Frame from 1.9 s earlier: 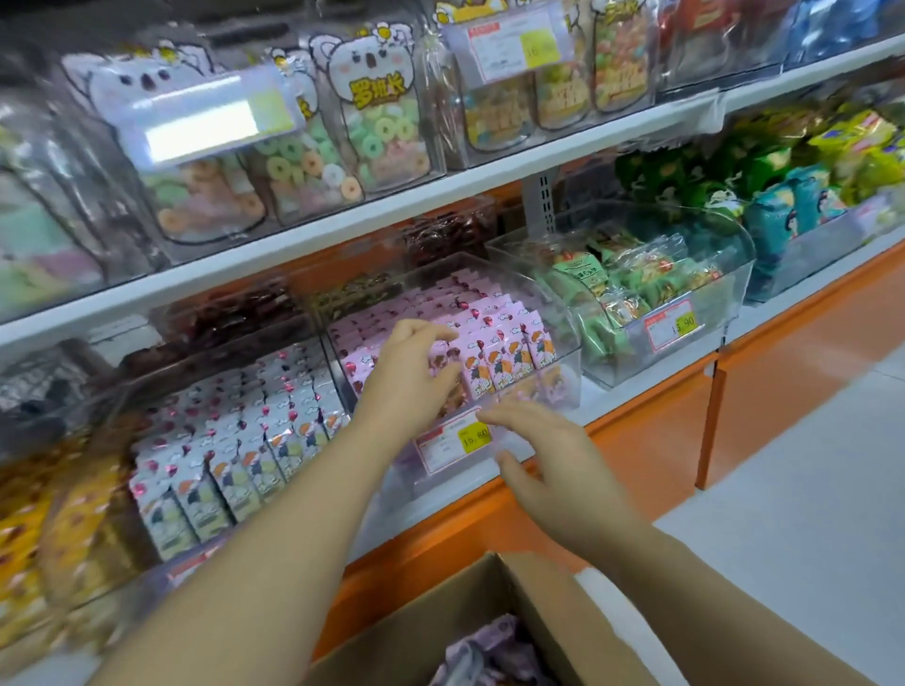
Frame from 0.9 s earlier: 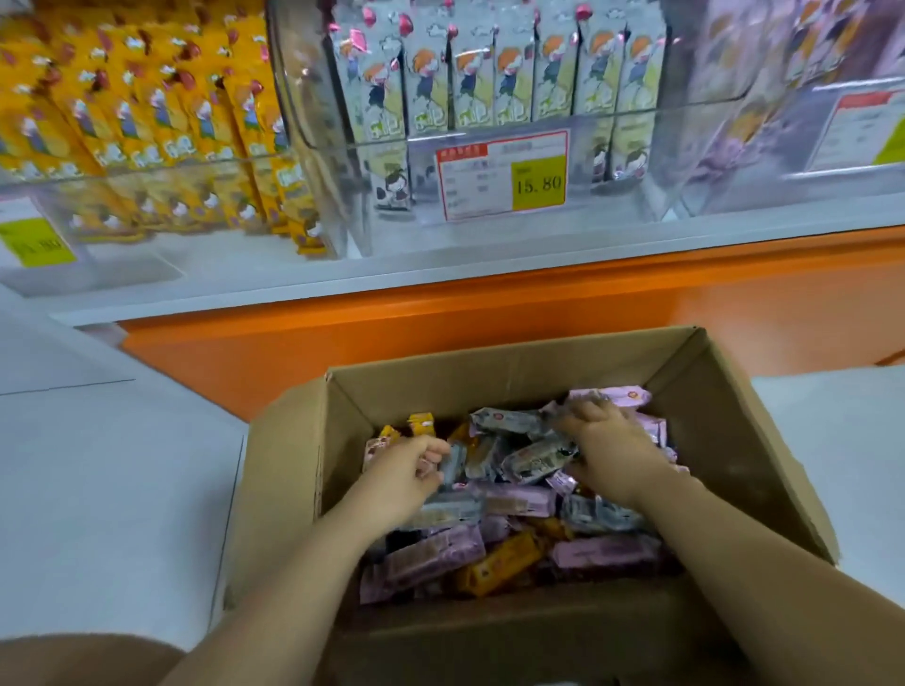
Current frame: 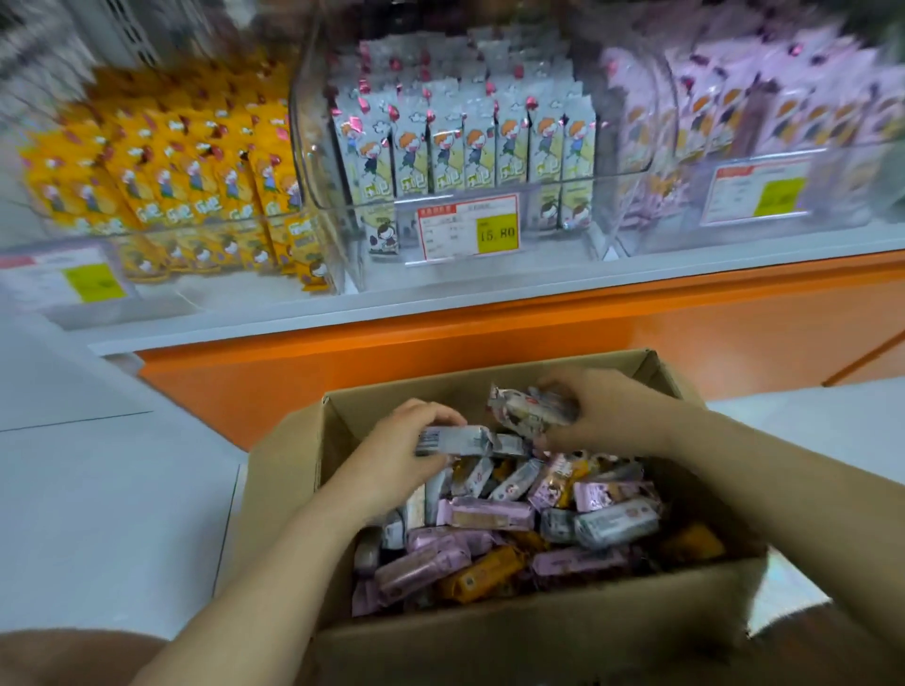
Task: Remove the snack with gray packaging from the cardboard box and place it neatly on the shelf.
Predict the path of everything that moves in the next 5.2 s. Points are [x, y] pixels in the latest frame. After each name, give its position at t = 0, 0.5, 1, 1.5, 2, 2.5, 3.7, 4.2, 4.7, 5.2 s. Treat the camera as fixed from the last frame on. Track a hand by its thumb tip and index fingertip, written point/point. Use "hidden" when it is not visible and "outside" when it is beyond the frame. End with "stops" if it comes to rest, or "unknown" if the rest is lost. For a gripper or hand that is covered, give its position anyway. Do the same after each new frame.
gray snack pack: [455, 440] [577, 388] [744, 225] [748, 173] [630, 129] outside [631, 15] outside [294, 112] [402, 149]
bunch of gray snack packs: [530, 410] [622, 330] [737, 266] [771, 244] [656, 212] [653, 57] [647, 99] [415, 35] [371, 121] [458, 80]
left hand: [453, 449]/[472, 422] [527, 383]/[562, 371] [658, 292]/[721, 295] [755, 230]/[737, 110] [643, 226]/[695, 97] [520, 23]/outside [603, 15]/[596, 42] [355, 26]/outside [291, 120]/[310, 90] [415, 126]/[427, 84]
right hand: [532, 439]/[529, 378] [619, 381]/[616, 330] [707, 279]/[697, 242] [692, 285]/[767, 234] [566, 282]/[592, 220] [606, 99]/[645, 2] [666, 166]/[679, 23] [454, 59]/[483, 6] [387, 96]/[371, 45] [476, 68]/[461, 14]

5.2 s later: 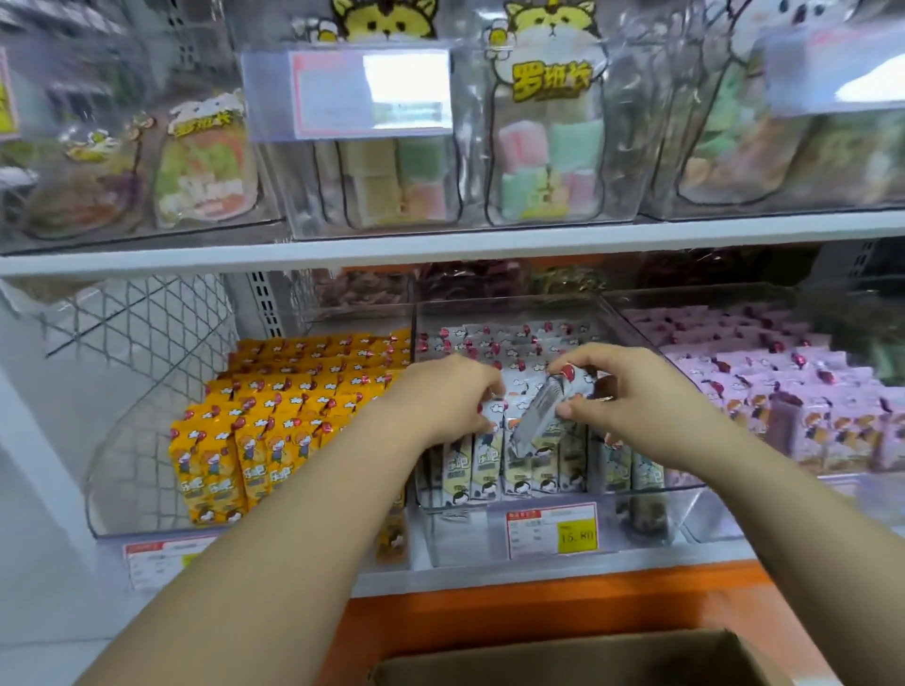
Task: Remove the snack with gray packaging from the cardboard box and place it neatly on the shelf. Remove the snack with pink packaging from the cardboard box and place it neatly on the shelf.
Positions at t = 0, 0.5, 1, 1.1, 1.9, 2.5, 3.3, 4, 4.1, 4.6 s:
gray snack pack: [488, 446] [469, 451] [469, 450] [470, 450] hidden hidden hidden hidden hidden hidden
bunch of gray snack packs: [542, 410] [515, 415] [500, 447] [501, 452] hidden hidden hidden hidden hidden hidden
pink snack pack: outside outside outside outside outside outside outside outside outside [843, 481]
left hand: [496, 421]/[504, 384] [462, 424]/[479, 397] [471, 420]/[482, 380] [474, 411]/[482, 367] outside outside outside outside/[631, 633] outside/[665, 594] outside
right hand: [555, 402]/[543, 365] [520, 404]/[512, 372] [489, 432]/[485, 368] [497, 423]/[493, 358] outside outside outside outside/[736, 646] outside/[756, 609] outside

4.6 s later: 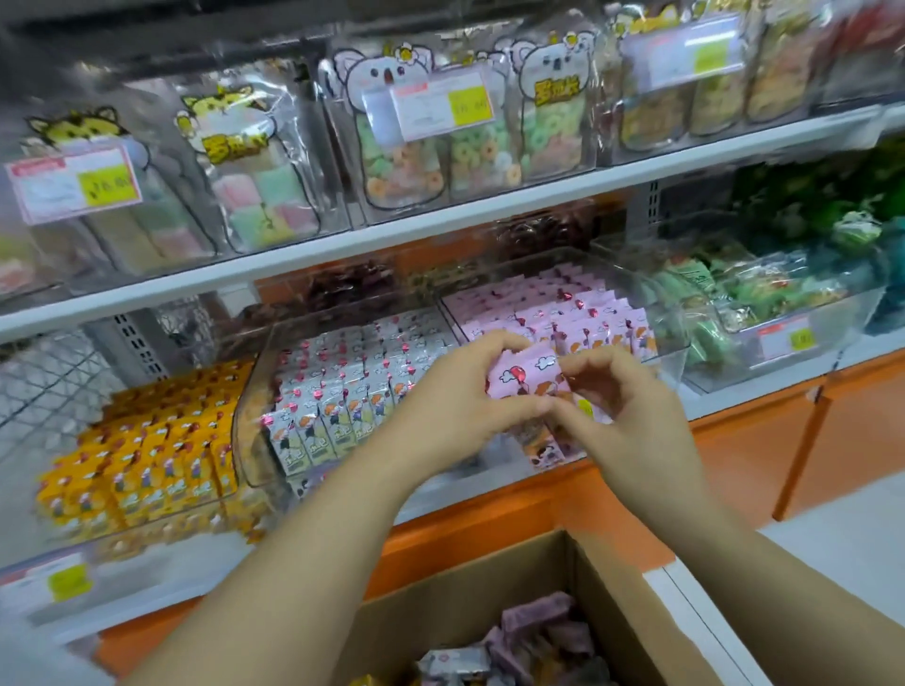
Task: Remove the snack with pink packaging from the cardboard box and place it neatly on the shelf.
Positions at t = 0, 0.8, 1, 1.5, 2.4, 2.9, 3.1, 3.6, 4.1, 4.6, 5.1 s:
pink snack pack: [511, 382] [540, 369] [545, 371] hidden hidden hidden hidden hidden hidden hidden hidden
pink snack pack: [543, 385] [568, 355] [571, 358] hidden hidden hidden hidden hidden hidden hidden hidden
pink snack pack: hidden hidden hidden hidden [504, 648] [500, 646] [439, 660] outside outside [409, 675] [445, 532]
pink snack pack: hidden hidden hidden hidden hidden hidden hidden hidden [495, 644] [451, 633] [474, 518]
left hand: [551, 392]/[538, 342] [553, 356]/[530, 342] [553, 357]/[546, 317] [525, 386]/[542, 362] [363, 640]/[376, 609] [333, 660]/[351, 642] [375, 667]/[385, 652] [371, 669]/[366, 639] [390, 673]/[383, 641] [408, 671]/[401, 620] [446, 533]/[444, 487]
right hand: [538, 396]/[558, 367] [607, 399]/[602, 361] [604, 404]/[600, 364] [556, 453]/[538, 425] [519, 645]/[509, 601] [513, 637]/[498, 606] [449, 675]/[428, 635] outside/[420, 641] [498, 660]/[496, 629] [429, 624]/[443, 599] [447, 526]/[458, 512]

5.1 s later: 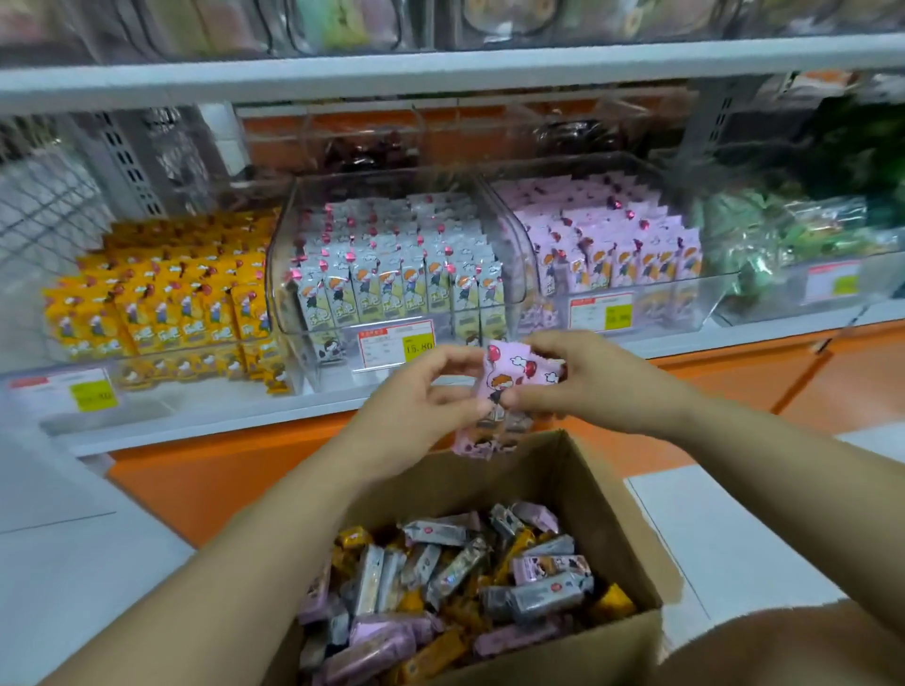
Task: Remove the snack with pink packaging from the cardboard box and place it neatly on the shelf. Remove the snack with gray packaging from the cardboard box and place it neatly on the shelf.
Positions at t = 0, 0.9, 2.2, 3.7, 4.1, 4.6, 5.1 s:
pink snack pack: [491, 400] [573, 235] [571, 268] hidden hidden hidden hidden
pink snack pack: [532, 386] [609, 229] [595, 264] hidden hidden hidden hidden
gray snack pack: [455, 571] [455, 571] [455, 571] [339, 521] [289, 507] [293, 507] [322, 490]
bunch of gray snack packs: [379, 580] [379, 580] [379, 580] [379, 580] [369, 577] [365, 580] [357, 520]
left hand: [488, 402]/[495, 358] [531, 266]/[543, 228] [445, 358]/[466, 340] [331, 519]/[318, 477] [288, 510]/[278, 484] [292, 506]/[286, 485] [314, 497]/[321, 477]
right hand: [496, 394]/[504, 384] [597, 219]/[594, 226] [520, 376]/[522, 363] [316, 494]/[315, 492] [366, 555]/[373, 527] [365, 568]/[375, 553] [364, 542]/[349, 490]

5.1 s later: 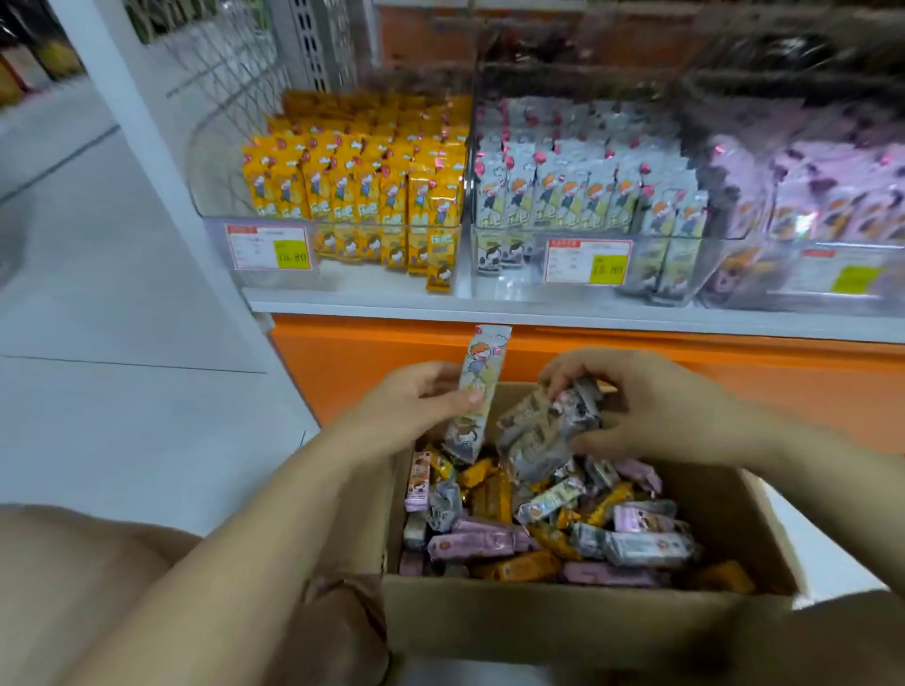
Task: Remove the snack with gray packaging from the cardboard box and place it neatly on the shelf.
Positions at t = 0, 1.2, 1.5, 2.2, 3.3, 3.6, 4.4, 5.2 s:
gray snack pack: [477, 393] [556, 307] [568, 259] [593, 165] [577, 201] [577, 201] hidden hidden
bunch of gray snack packs: [549, 427] [626, 256] [634, 212] [631, 181] [624, 207] [624, 207] hidden hidden
gray snack pack: [539, 455] [539, 455] [539, 455] [539, 455] [539, 455] [539, 455] [536, 460] [515, 449]
gray snack pack: [550, 499] [550, 499] [550, 499] [550, 499] [550, 499] [550, 499] [550, 499] [567, 447]
left hand: [491, 396]/[485, 380] [572, 292]/[561, 245] [575, 217]/[580, 215] [618, 154]/[618, 118] [579, 230]/[605, 211] [512, 389]/[535, 378] [523, 465]/[512, 438] [493, 430]/[508, 436]
right hand: [556, 450]/[540, 397] [616, 310]/[657, 262] [628, 286]/[653, 251] [640, 186]/[649, 112] [676, 260]/[656, 248] [640, 429]/[630, 407] [555, 483]/[560, 445] [573, 441]/[578, 436]

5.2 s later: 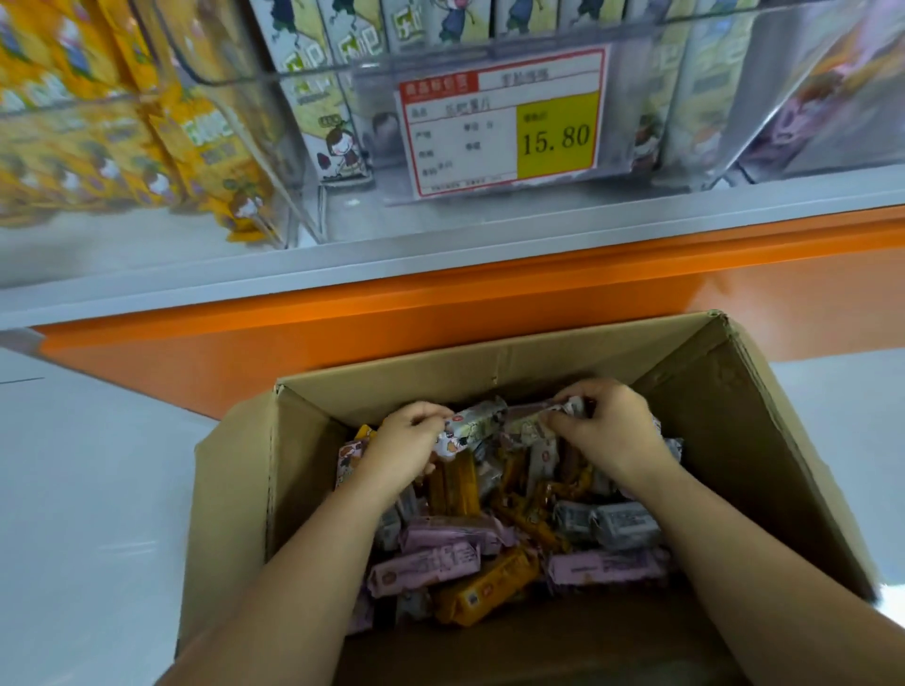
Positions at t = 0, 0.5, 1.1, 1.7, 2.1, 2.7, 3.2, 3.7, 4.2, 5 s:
gray snack pack: [470, 427] [477, 461] [468, 460] [462, 460] [451, 463] hidden outside [285, 59] hidden hidden
gray snack pack: [537, 420] [493, 432] [484, 440] [483, 447] [491, 470] hidden outside [337, 15] [376, 10] [376, 10]
gray snack pack: [543, 460] [543, 460] [543, 460] [546, 420] [531, 459] hidden outside outside [436, 1] [436, 1]
left hand: [438, 407]/[459, 410] [469, 446]/[452, 421] [471, 436]/[437, 394] [474, 440]/[443, 394] [481, 468]/[477, 415] unknown
right hand: [544, 408]/[552, 397] [532, 429]/[538, 412] [550, 423]/[549, 403] [556, 425]/[531, 410] [526, 429]/[525, 385] unknown

